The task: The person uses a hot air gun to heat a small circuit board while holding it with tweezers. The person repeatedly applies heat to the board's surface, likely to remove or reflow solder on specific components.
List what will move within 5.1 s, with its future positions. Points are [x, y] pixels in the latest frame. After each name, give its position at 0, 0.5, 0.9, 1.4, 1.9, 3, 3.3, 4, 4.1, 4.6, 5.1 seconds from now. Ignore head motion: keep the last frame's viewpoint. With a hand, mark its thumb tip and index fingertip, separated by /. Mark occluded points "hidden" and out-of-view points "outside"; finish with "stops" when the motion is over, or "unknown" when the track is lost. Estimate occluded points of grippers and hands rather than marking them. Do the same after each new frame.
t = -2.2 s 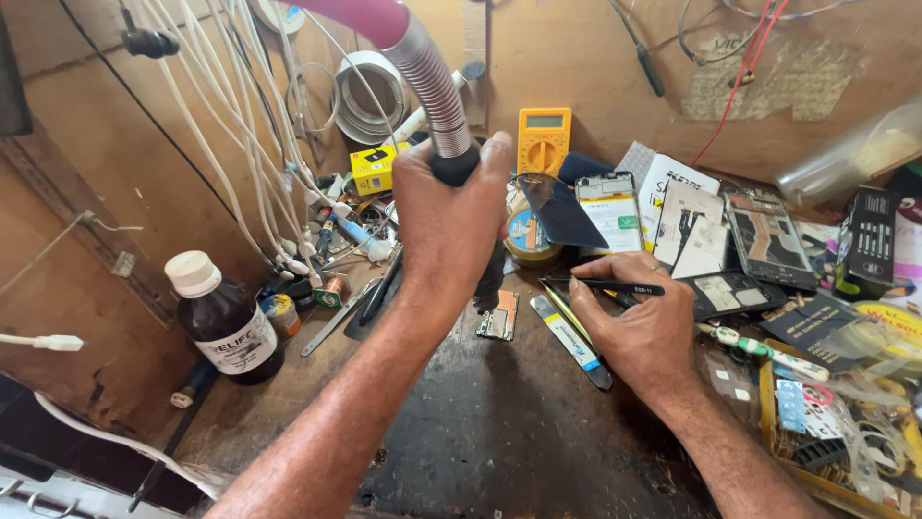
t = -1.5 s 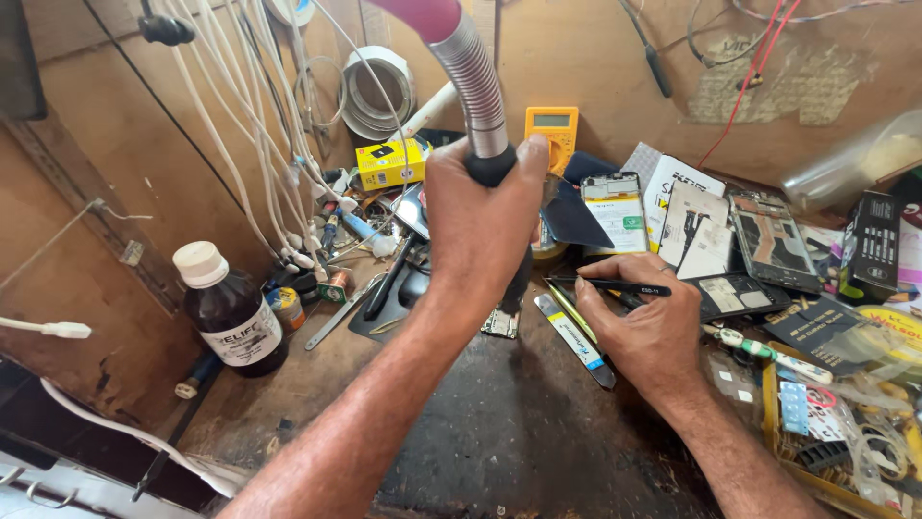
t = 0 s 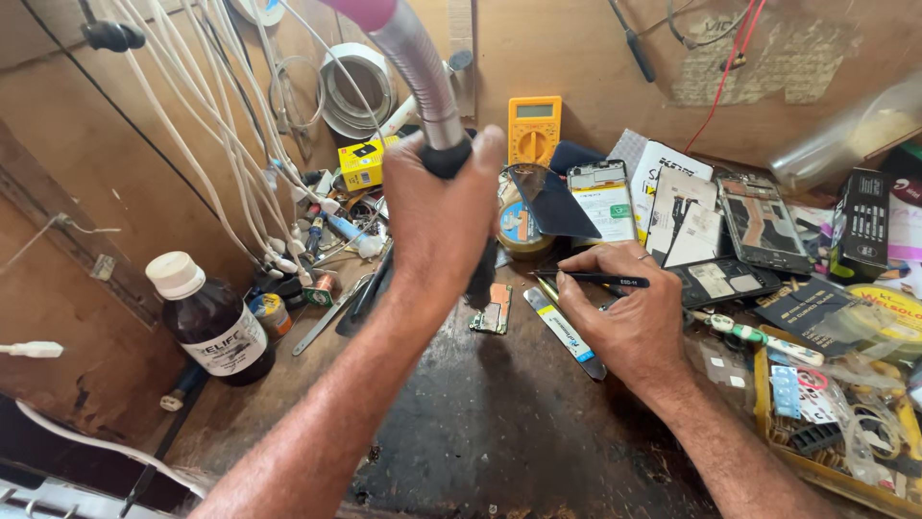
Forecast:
hot air gun with red hose: [445, 159] [450, 166] [453, 169] [464, 159] [470, 152] [452, 149] [445, 151] [450, 147] [458, 146] [451, 158] [475, 158]
left hand: [500, 129]/[494, 179] [494, 135]/[492, 182] [502, 144]/[493, 191] [512, 135]/[506, 183] [514, 126]/[510, 169] [497, 122]/[492, 174] [492, 123]/[490, 170] [498, 115]/[495, 168] [503, 116]/[498, 166] [505, 132]/[498, 182] [524, 124]/[519, 172]

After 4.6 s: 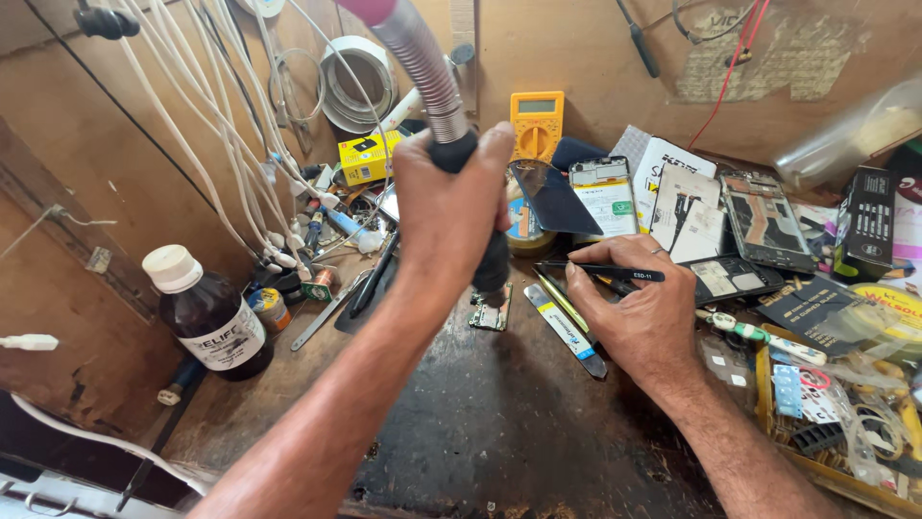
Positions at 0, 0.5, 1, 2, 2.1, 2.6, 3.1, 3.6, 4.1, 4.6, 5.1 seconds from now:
hot air gun with red hose: [452, 153] [476, 152] [385, 204] [390, 183] [390, 184] [392, 183] [386, 191] [386, 195] [379, 199] [370, 195] [426, 192]
black tweezers: [605, 271] [606, 272] [613, 266] [613, 291] [618, 294] [605, 294] hidden hidden hidden hidden [583, 303]
small circuit board: [490, 310] [490, 310] [490, 310] [490, 310] [490, 310] [490, 310] [505, 306] [522, 303] [504, 324] [488, 307] [480, 306]
left hand: [507, 127]/[499, 177] [526, 119]/[520, 167] [437, 150]/[411, 170] [444, 136]/[431, 181] [445, 138]/[431, 181] [446, 134]/[438, 172] [439, 142]/[432, 187] [438, 146]/[434, 196] [432, 148]/[419, 190] [427, 144]/[413, 187] [484, 147]/[473, 198]
right hand: [574, 273]/[580, 256] [576, 273]/[584, 257] [578, 267]/[583, 260] [599, 293]/[604, 276] [605, 297]/[608, 275] [590, 298]/[599, 273] [517, 338]/[514, 280] [525, 317]/[518, 253] [521, 346]/[515, 261] [516, 320]/[517, 274] [614, 253]/[625, 243]

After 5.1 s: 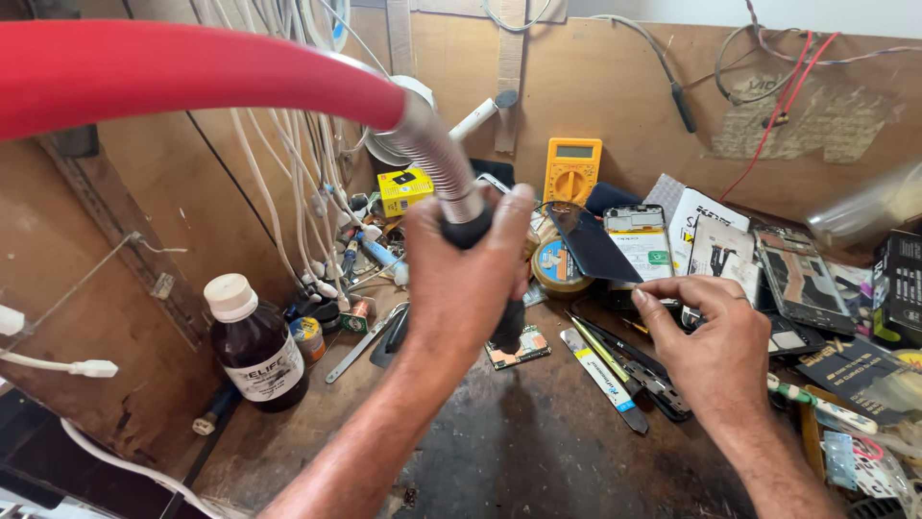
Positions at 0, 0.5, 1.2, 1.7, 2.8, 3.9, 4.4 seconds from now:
hot air gun with red hose: [467, 229] [480, 214] [488, 197] [475, 204] [455, 200] [480, 196] [497, 186]
left hand: [528, 190]/[514, 238] [535, 185]/[522, 224] [542, 167]/[528, 213] [529, 180]/[516, 217] [510, 172]/[499, 206] [536, 173]/[527, 215] [546, 162]/[536, 209]
right hand: [640, 298]/[650, 288] [642, 299]/[650, 289] [636, 301]/[644, 293] [629, 304]/[636, 298] [612, 307]/[617, 297] [603, 301]/[606, 297] [602, 302]/[607, 298]

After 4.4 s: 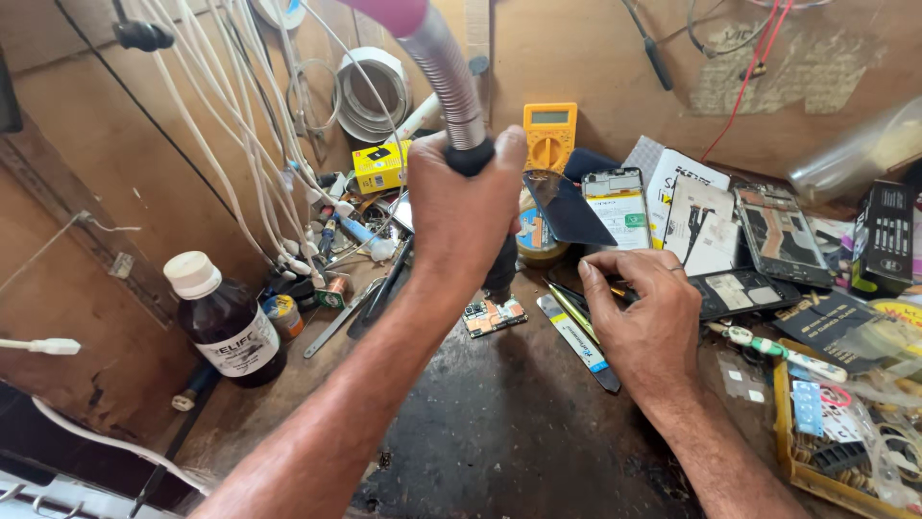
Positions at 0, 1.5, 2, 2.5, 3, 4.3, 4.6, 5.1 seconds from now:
hot air gun with red hose: [470, 156] [453, 141] [455, 149] [439, 158] [443, 166] [443, 156] [472, 146] [450, 153]
left hand: [519, 129]/[511, 177] [501, 115]/[496, 145] [505, 122]/[500, 158] [493, 129]/[487, 165] [498, 138]/[494, 177] [490, 128]/[484, 163] [519, 117]/[517, 159] [498, 125]/[493, 150]

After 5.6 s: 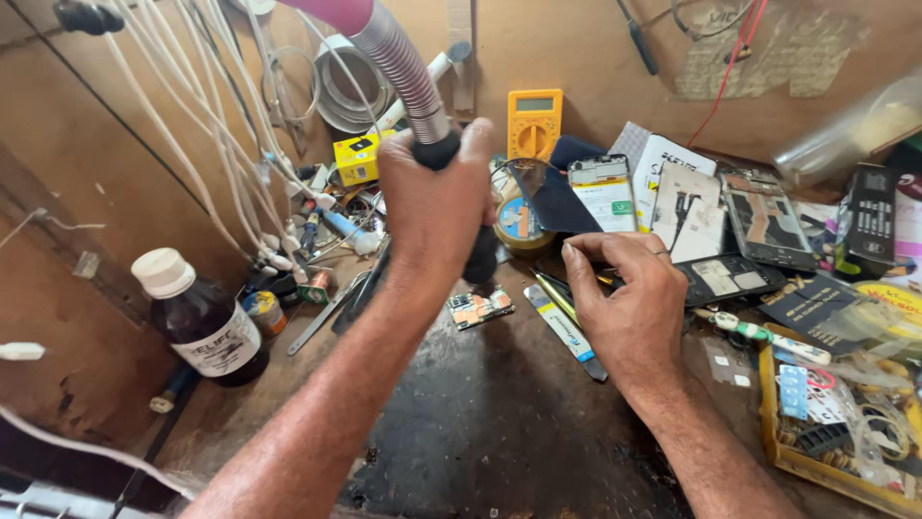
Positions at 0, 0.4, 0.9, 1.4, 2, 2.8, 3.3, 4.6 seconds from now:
hot air gun with red hose: [436, 150] [433, 146] [434, 141] [421, 162] [421, 162] [475, 149] [464, 156] [444, 150]
left hand: [484, 121]/[484, 162] [482, 116]/[485, 160] [486, 114]/[480, 156] [474, 137]/[468, 167] [471, 136]/[464, 164] [521, 126]/[523, 172] [508, 128]/[506, 180] [493, 115]/[488, 171]

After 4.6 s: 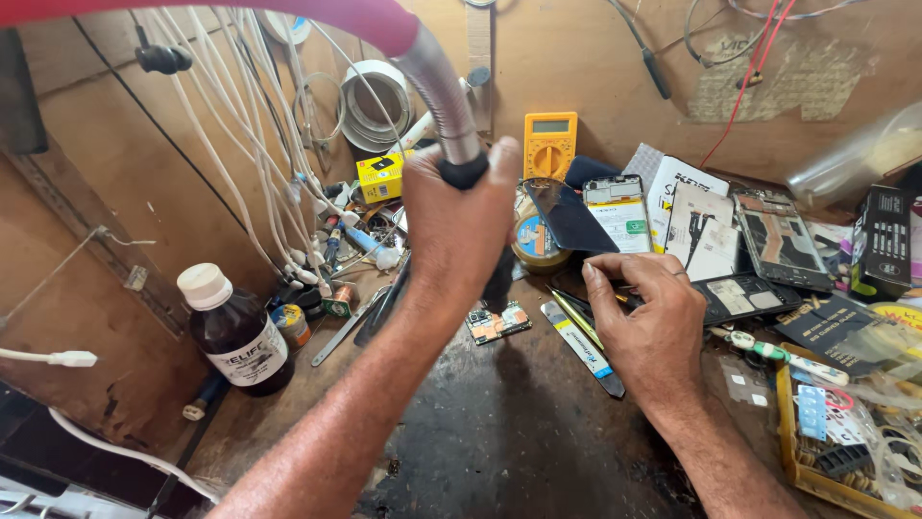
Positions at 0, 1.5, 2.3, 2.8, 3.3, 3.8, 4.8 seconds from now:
hot air gun with red hose: [464, 170] [449, 185] [483, 176] [477, 171] [486, 168] [465, 171] [488, 176]
left hand: [511, 138]/[506, 190] [498, 158]/[496, 193] [525, 146]/[523, 196] [522, 143]/[517, 188] [531, 137]/[526, 182] [512, 141]/[506, 187] [529, 149]/[528, 196]

